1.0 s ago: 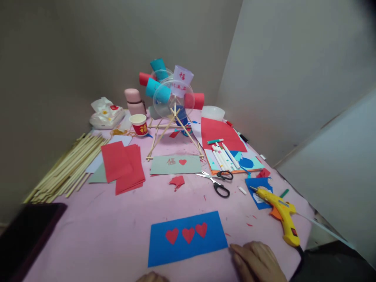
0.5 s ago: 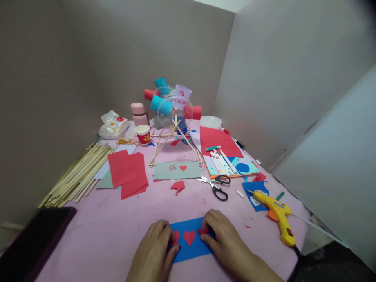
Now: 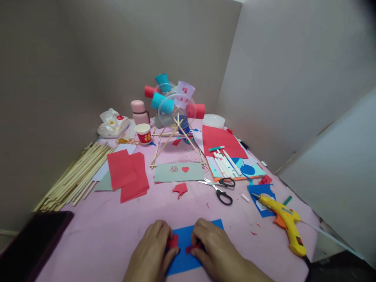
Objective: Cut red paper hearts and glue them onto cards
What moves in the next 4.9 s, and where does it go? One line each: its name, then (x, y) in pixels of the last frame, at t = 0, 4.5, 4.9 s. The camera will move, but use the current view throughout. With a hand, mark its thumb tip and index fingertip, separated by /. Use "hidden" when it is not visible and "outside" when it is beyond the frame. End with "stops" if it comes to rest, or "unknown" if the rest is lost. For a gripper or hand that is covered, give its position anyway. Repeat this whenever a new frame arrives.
red paper heart: (173, 242) (158, 200) (158, 201)
red paper heart: (190, 249) (193, 192) (193, 193)
red paper heart: (198, 245) (197, 195) (198, 196)
left hand: (175, 243)/(174, 244) (163, 233)/(167, 213) (159, 200)/(158, 199)
right hand: (196, 251)/(192, 250) (205, 204)/(201, 197) (198, 195)/(197, 197)

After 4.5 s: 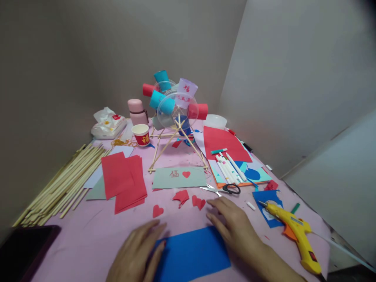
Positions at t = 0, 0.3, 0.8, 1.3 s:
red paper heart: (157, 211) (158, 211) (174, 246) hidden
red paper heart: (196, 201) (195, 202) (193, 247) (193, 245)
red paper heart: (201, 204) (202, 204) (201, 247) (202, 245)
left hand: (164, 249)/(168, 225) (159, 211)/(157, 209) (171, 237)/(169, 246) (182, 260)/(187, 242)
right hand: (210, 215)/(205, 206) (202, 203)/(201, 205) (202, 243)/(199, 246) (204, 240)/(200, 243)

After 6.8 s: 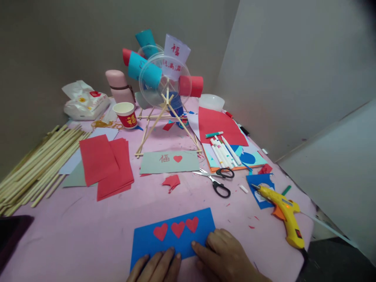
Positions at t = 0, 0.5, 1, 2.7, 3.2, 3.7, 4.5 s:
red paper heart: (192, 224) (192, 224) (192, 224) (184, 218) (185, 216) (190, 213) (190, 224)
right hand: (200, 258)/(194, 247) (202, 255)/(193, 248) (204, 254)/(196, 238) (187, 221)/(189, 226) (186, 217)/(189, 224) (197, 213)/(194, 218) (196, 217)/(190, 218)

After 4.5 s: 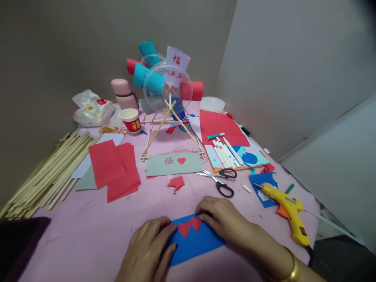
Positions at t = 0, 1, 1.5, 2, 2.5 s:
red paper heart: (196, 223) (192, 226) (187, 220) (189, 222) (188, 226)
left hand: (173, 244)/(178, 226) (171, 235)/(177, 222) (188, 224)/(194, 231) (188, 221)/(190, 226) (192, 224)/(188, 229)
right hand: (201, 216)/(196, 217) (198, 225)/(196, 228) (189, 223)/(190, 222) (193, 219)/(195, 224) (191, 224)/(189, 236)

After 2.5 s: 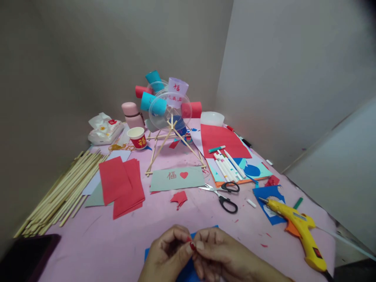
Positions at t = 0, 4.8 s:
black-handled scissors: (221, 193) (203, 238)
right hand: (194, 242)/(193, 256) (204, 268)/(196, 240)

